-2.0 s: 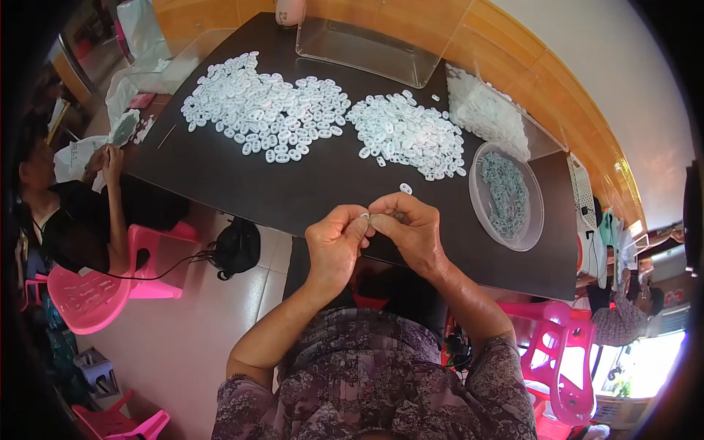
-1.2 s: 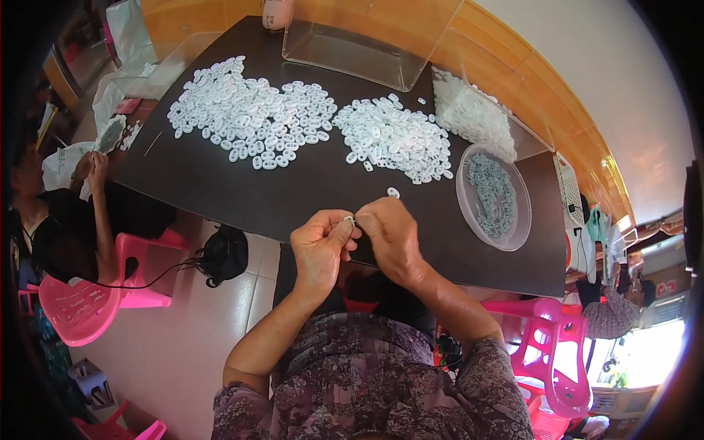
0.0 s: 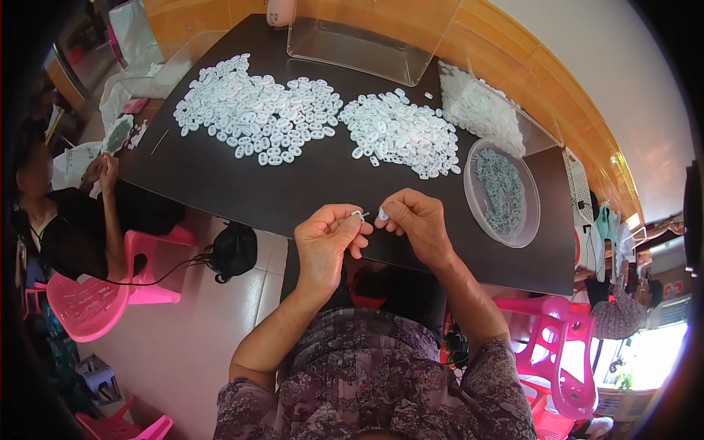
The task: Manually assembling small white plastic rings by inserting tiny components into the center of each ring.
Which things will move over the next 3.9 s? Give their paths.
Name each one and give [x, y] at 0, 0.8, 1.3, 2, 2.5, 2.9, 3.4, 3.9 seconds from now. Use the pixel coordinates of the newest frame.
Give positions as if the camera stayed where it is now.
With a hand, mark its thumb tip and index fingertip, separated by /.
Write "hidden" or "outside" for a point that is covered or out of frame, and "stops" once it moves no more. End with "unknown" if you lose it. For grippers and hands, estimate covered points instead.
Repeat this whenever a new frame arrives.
small white plastic base piece: [356, 214] [358, 218] [356, 220] [361, 223] [363, 223] [369, 230] [385, 237] [395, 244]
white oval plastic ring: [383, 213] [376, 211] [366, 216] [364, 220] [365, 218] [371, 224] [388, 232] [400, 241]
left hand: [355, 214]/[361, 212] [359, 222]/[363, 211] [359, 224]/[361, 216] [360, 222]/[363, 211] [357, 216]/[364, 206] [361, 225]/[366, 212] [377, 235]/[379, 218] [387, 243]/[387, 230]
right hand: [387, 203]/[383, 211] [384, 212]/[378, 203] [376, 219]/[373, 210] [375, 226]/[370, 212] [370, 230]/[369, 208] [372, 238]/[375, 214] [385, 245]/[390, 221] [390, 252]/[402, 228]

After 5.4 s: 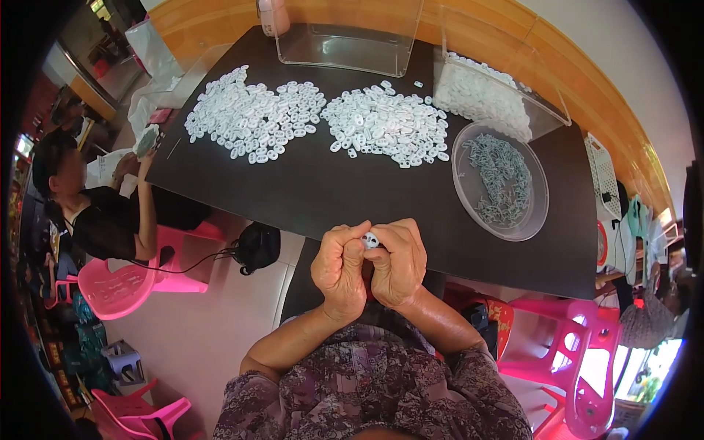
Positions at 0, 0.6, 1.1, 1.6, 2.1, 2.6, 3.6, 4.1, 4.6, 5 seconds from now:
small white plastic base piece: [370, 241] [395, 202] [502, 53] [485, 45] hidden hidden hidden hidden hidden hidden
white oval plastic ring: [370, 240] [395, 201] [502, 53] [485, 45] hidden hidden hidden hidden hidden hidden
left hand: [358, 244]/[365, 229] [330, 193]/[332, 179] [361, 133]/[346, 113] [377, 146]/[364, 119] [379, 129]/[357, 118] [358, 135]/[352, 118] [348, 119]/[351, 107] [336, 109]/[341, 99] [360, 135]/[362, 127] [319, 136]/[327, 117]
right hand: [362, 242]/[374, 230] [402, 203]/[405, 200] [506, 51]/[507, 53] [484, 44]/[487, 45] [478, 58]/[480, 53] [479, 71]/[480, 67] [485, 116]/[484, 110] [478, 127]/[477, 121] [473, 137]/[472, 131] [476, 144]/[475, 139]

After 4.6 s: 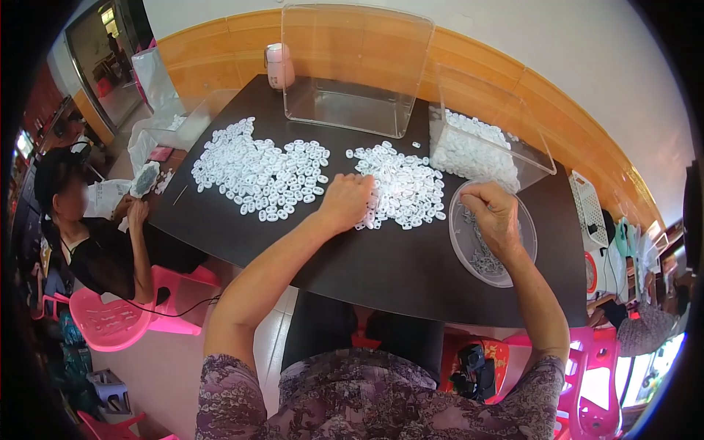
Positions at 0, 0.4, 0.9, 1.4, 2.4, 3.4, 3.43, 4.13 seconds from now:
left hand: [362, 196]/[364, 188] [325, 198]/[334, 180] [357, 223]/[352, 197] [367, 216]/[353, 184] [383, 185]/[371, 170] [343, 249]/[343, 236] [344, 250]/[344, 237] [349, 267]/[350, 254]
right hand: [468, 199]/[467, 193] [471, 205]/[469, 200] [456, 218]/[455, 214] [454, 224]/[452, 220] [448, 227]/[447, 223] [378, 249]/[381, 242] [377, 248]/[380, 243] [373, 262]/[381, 259]

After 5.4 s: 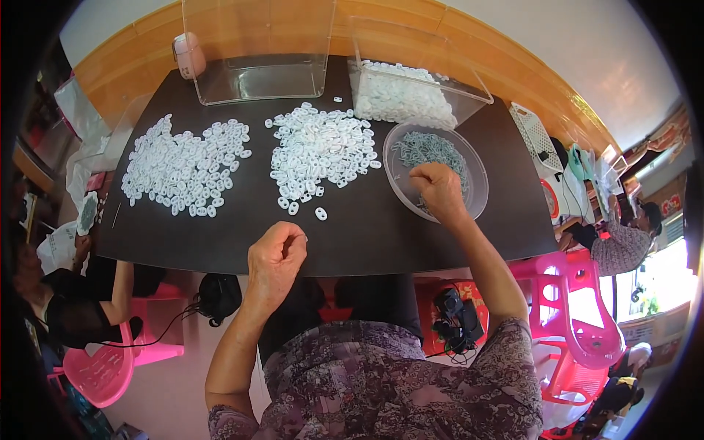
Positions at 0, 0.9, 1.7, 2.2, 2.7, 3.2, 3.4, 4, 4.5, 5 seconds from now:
small white plastic base piece: hidden hidden hidden hidden [315, 251] [305, 258] [304, 257] [303, 257] [294, 251] [292, 249]
left hand: [302, 241]/[299, 242] [315, 248]/[316, 244] unknown
right hand: [417, 178]/[414, 176] [403, 180]/[405, 181] [406, 183]/[406, 183] [415, 178]/[414, 173] [354, 231]/[349, 226] [320, 253]/[317, 243] [317, 255]/[314, 245] [310, 256]/[310, 250] [338, 215]/[335, 207] [326, 216]/[328, 211]

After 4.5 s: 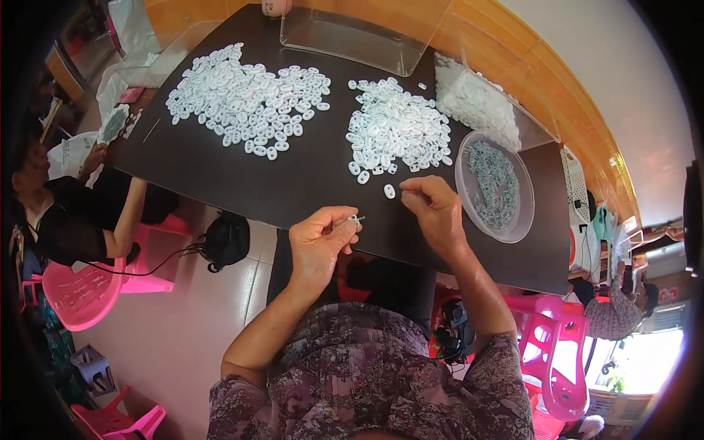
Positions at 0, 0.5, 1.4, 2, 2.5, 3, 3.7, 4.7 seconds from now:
small white plastic base piece: [354, 220] [354, 217] [328, 209] [349, 207] [358, 213] [360, 221] stops
white oval plastic ring: [389, 191] [384, 189] [353, 214] [369, 217] [381, 220] [381, 208] [374, 213] [364, 218]
tiny grey plastic pin: [361, 218] [362, 216] [335, 206] [357, 204] [366, 212] [368, 218] [366, 220] hidden
left hand: [354, 222]/[355, 212] [353, 220]/[355, 210] [327, 211]/[329, 200] [351, 211]/[352, 199] [359, 217]/[361, 205] [363, 226]/[364, 210] [364, 228]/[366, 215] [360, 223]/[361, 205]
right hand: [405, 198]/[405, 188] [390, 194]/[395, 190] [359, 218]/[358, 207] [373, 221]/[369, 210] [386, 218]/[380, 206] [388, 214]/[384, 202] [381, 218]/[378, 206] [373, 226]/[370, 211]

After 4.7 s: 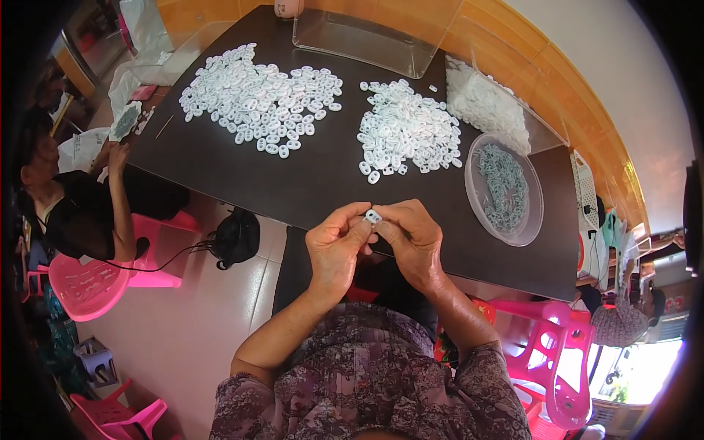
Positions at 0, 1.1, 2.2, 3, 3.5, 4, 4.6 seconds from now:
small white plastic base piece: [370, 220] [373, 226] [371, 231] [394, 209] [517, 60] [490, 51] hidden
white oval plastic ring: [373, 217] [374, 222] [371, 230] [394, 208] [517, 60] [490, 51] hidden
left hand: [369, 222]/[370, 205] [368, 229]/[373, 209] [364, 237]/[369, 218] [363, 209]/[366, 193] [387, 185]/[393, 178] [401, 188]/[400, 185] [402, 188]/[412, 172]
right hand: [381, 226]/[379, 211] [380, 232]/[379, 213] [374, 235]/[379, 219] [403, 210]/[405, 202] [520, 61]/[522, 59] [494, 50]/[493, 48] [459, 148]/[459, 145]

